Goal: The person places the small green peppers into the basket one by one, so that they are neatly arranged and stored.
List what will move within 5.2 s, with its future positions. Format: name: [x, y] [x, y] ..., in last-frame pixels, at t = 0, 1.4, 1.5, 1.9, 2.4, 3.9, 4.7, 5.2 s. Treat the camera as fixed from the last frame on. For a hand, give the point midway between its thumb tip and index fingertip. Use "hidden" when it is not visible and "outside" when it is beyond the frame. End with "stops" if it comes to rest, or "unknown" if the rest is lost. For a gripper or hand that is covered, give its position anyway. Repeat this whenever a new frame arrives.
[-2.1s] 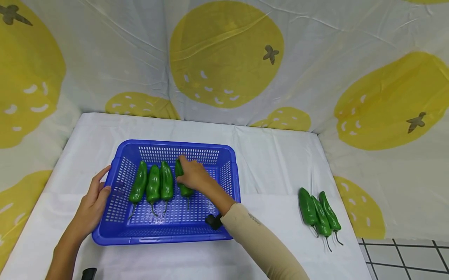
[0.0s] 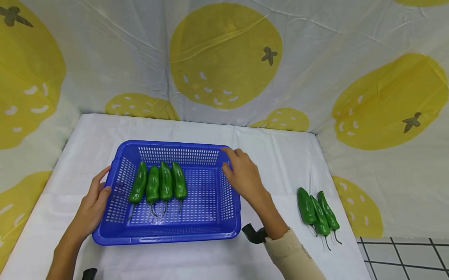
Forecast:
green pepper: [306, 206] [306, 206] [306, 206] [305, 206] [305, 206] [296, 183] [266, 167] [240, 159]
right hand: [228, 156] [313, 203] [312, 203] [310, 203] [309, 200] [300, 178] [268, 164] [241, 157]

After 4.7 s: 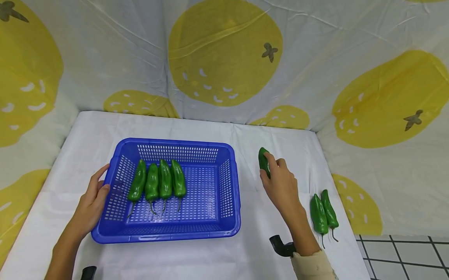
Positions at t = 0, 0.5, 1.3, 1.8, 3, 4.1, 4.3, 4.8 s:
green pepper: [266, 165] [239, 158] [206, 161] [193, 167] [191, 184] stops
right hand: [268, 162] [241, 155] [207, 158] [194, 163] [190, 172] [212, 157] [229, 153] [289, 176]

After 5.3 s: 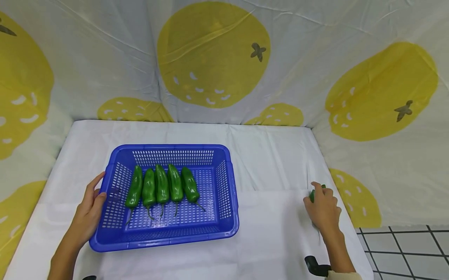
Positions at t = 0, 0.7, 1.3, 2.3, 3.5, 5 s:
green pepper: [316, 206] [316, 207] [316, 208] [309, 199] [267, 173] [210, 166]
right hand: [316, 192] [322, 202] [322, 205] [313, 193] [269, 172] [211, 162]

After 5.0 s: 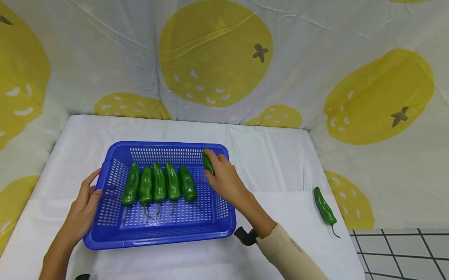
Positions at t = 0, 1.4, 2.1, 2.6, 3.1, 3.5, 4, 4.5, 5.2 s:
green pepper: [208, 165] [198, 185] [203, 184] stops
right hand: [210, 161] [198, 168] [201, 164] [228, 154] [281, 168] [325, 187] [330, 201] [329, 203] [329, 198]

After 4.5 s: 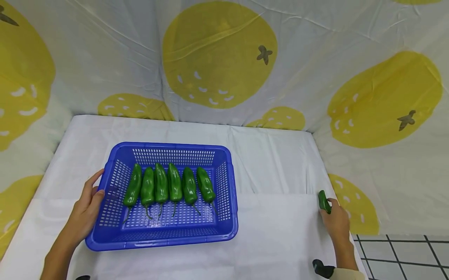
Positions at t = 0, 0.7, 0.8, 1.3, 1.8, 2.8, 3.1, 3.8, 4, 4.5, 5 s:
green pepper: [326, 207] [325, 205] [324, 203] [318, 191] [306, 181] [288, 169] [276, 164] [251, 160] [243, 160] [225, 162] [215, 168]
right hand: [333, 206] [333, 202] [331, 200] [324, 188] [312, 176] [292, 165] [279, 161] [252, 158] [245, 158] [226, 160] [215, 163]

